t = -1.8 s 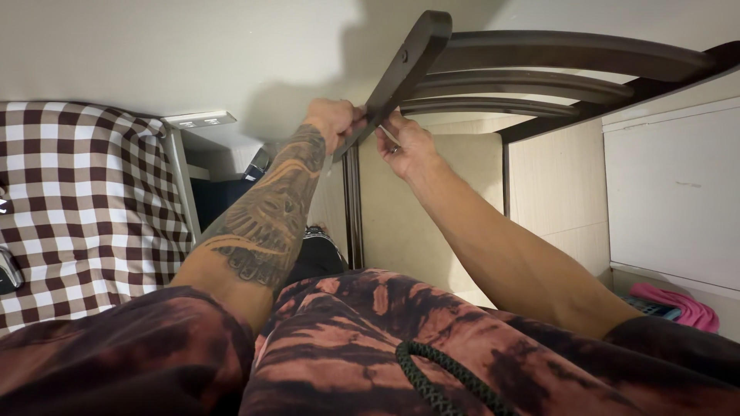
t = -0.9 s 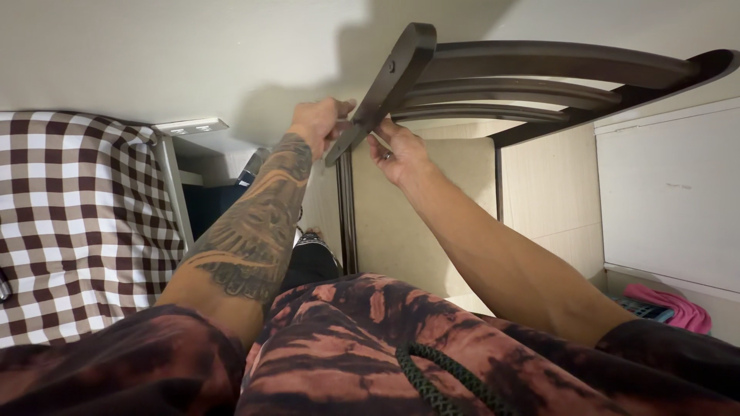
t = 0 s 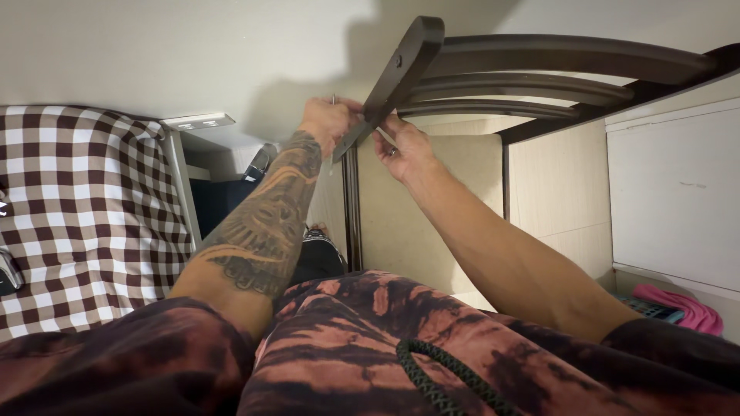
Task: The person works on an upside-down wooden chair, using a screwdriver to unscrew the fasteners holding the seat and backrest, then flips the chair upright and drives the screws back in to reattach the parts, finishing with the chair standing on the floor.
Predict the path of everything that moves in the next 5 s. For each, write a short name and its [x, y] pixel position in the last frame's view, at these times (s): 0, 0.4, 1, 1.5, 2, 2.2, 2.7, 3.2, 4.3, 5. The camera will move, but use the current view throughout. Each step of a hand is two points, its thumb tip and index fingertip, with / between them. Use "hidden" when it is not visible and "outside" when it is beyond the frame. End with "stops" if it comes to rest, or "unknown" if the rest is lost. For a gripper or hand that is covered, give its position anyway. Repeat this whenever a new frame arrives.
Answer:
metal hex key: [335, 102] [348, 117] [340, 108] [342, 101] [344, 122] [347, 122] [349, 120] stops
left hand: [354, 107]/[359, 109] [357, 111]/[355, 114] [361, 111]/[358, 122] [361, 110]/[360, 114] [337, 125]/[353, 112] [343, 128]/[360, 116] [345, 125]/[359, 116] [342, 119]/[363, 115] [350, 118]/[350, 117] [349, 120]/[351, 120]

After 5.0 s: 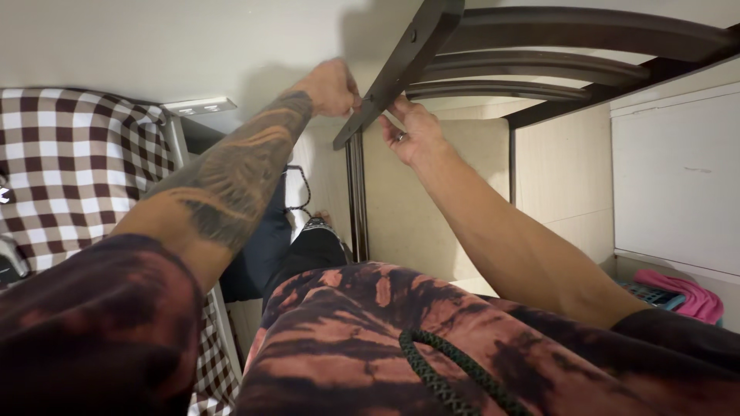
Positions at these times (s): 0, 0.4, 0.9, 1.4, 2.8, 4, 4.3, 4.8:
metal hex key: [357, 99] [357, 99] [359, 99] [356, 97] [356, 99] [339, 98] [326, 103] [361, 93]

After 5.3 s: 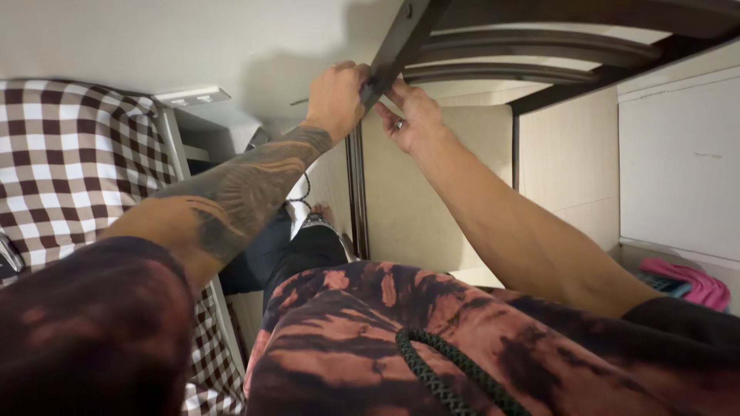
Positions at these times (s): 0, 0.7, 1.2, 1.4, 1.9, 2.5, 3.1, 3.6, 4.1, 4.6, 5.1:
dark wooden chair with beige seat: [462, 125] [465, 127] [443, 112] [424, 95] [424, 97] [420, 103] [426, 104] [426, 99] stops
metal hex key: [305, 101] [332, 106] [331, 44] outside outside outside outside [375, 2] outside outside outside
left hand: [361, 90]/[367, 80] [336, 105]/[338, 98] [335, 39]/[342, 42] [306, 15]/[316, 9] outside outside [360, 8]/[365, 2] [360, 3]/[367, 5] [360, 9]/[363, 5] [360, 1]/outside outside
right hand: [394, 77]/[391, 80] [393, 91]/[388, 100] [393, 15]/outside [376, 4]/outside [382, 6]/outside [386, 7]/outside [388, 7]/outside [387, 9]/outside [389, 7]/outside outside [389, 2]/outside

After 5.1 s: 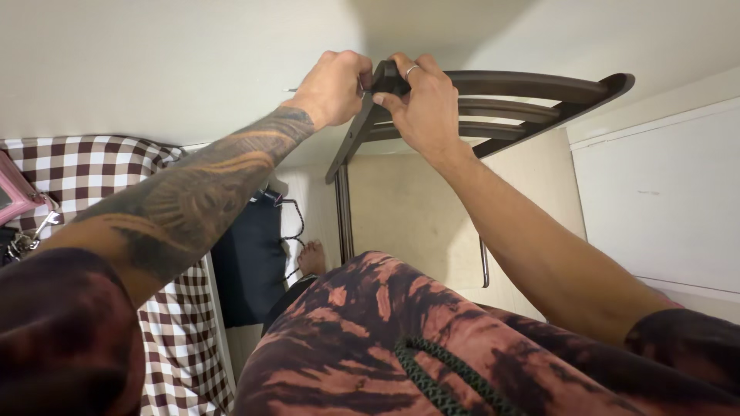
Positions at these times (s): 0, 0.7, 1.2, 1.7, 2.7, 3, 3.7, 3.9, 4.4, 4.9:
dark wooden chair with beige seat: [407, 170] [417, 168] [413, 174] [383, 173] [367, 147] [365, 143] [390, 183] stops
metal hex key: [296, 90] [330, 114] [308, 110] [272, 168] [304, 278] [307, 280] [334, 211] [333, 207] [341, 193] [294, 197]
left hand: [351, 91]/[363, 87] [345, 114]/[333, 102] [319, 111]/[325, 76] [266, 122]/[254, 94] [309, 243]/[306, 236] [312, 247]/[310, 240] [317, 184]/[329, 173] [298, 176]/[324, 154] [264, 159]/[328, 142] [340, 186]/[356, 149]
right hand: [376, 100]/[391, 61] [520, 103]/[543, 86] [549, 118]/[547, 105] [511, 130]/[528, 103] [424, 246]/[430, 239] [423, 244]/[427, 238] [455, 181]/[423, 182] [494, 173]/[453, 157] [524, 177]/[472, 148] [426, 197]/[439, 143]

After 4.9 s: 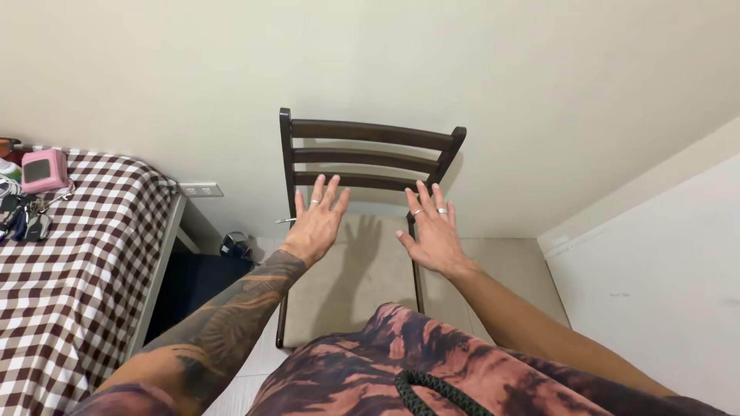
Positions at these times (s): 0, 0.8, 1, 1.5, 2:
metal hex key: [286, 220] [361, 224] [368, 207] [388, 211] [360, 262]
left hand: [327, 219]/[344, 188] [342, 186]/[353, 179] [357, 187]/[358, 189] [358, 228]/[359, 233] [323, 193]/[340, 196]
right hand: [401, 235]/[414, 191] [389, 218]/[375, 219] [375, 221]/[369, 227] [406, 221]/[402, 210] [433, 228]/[417, 229]

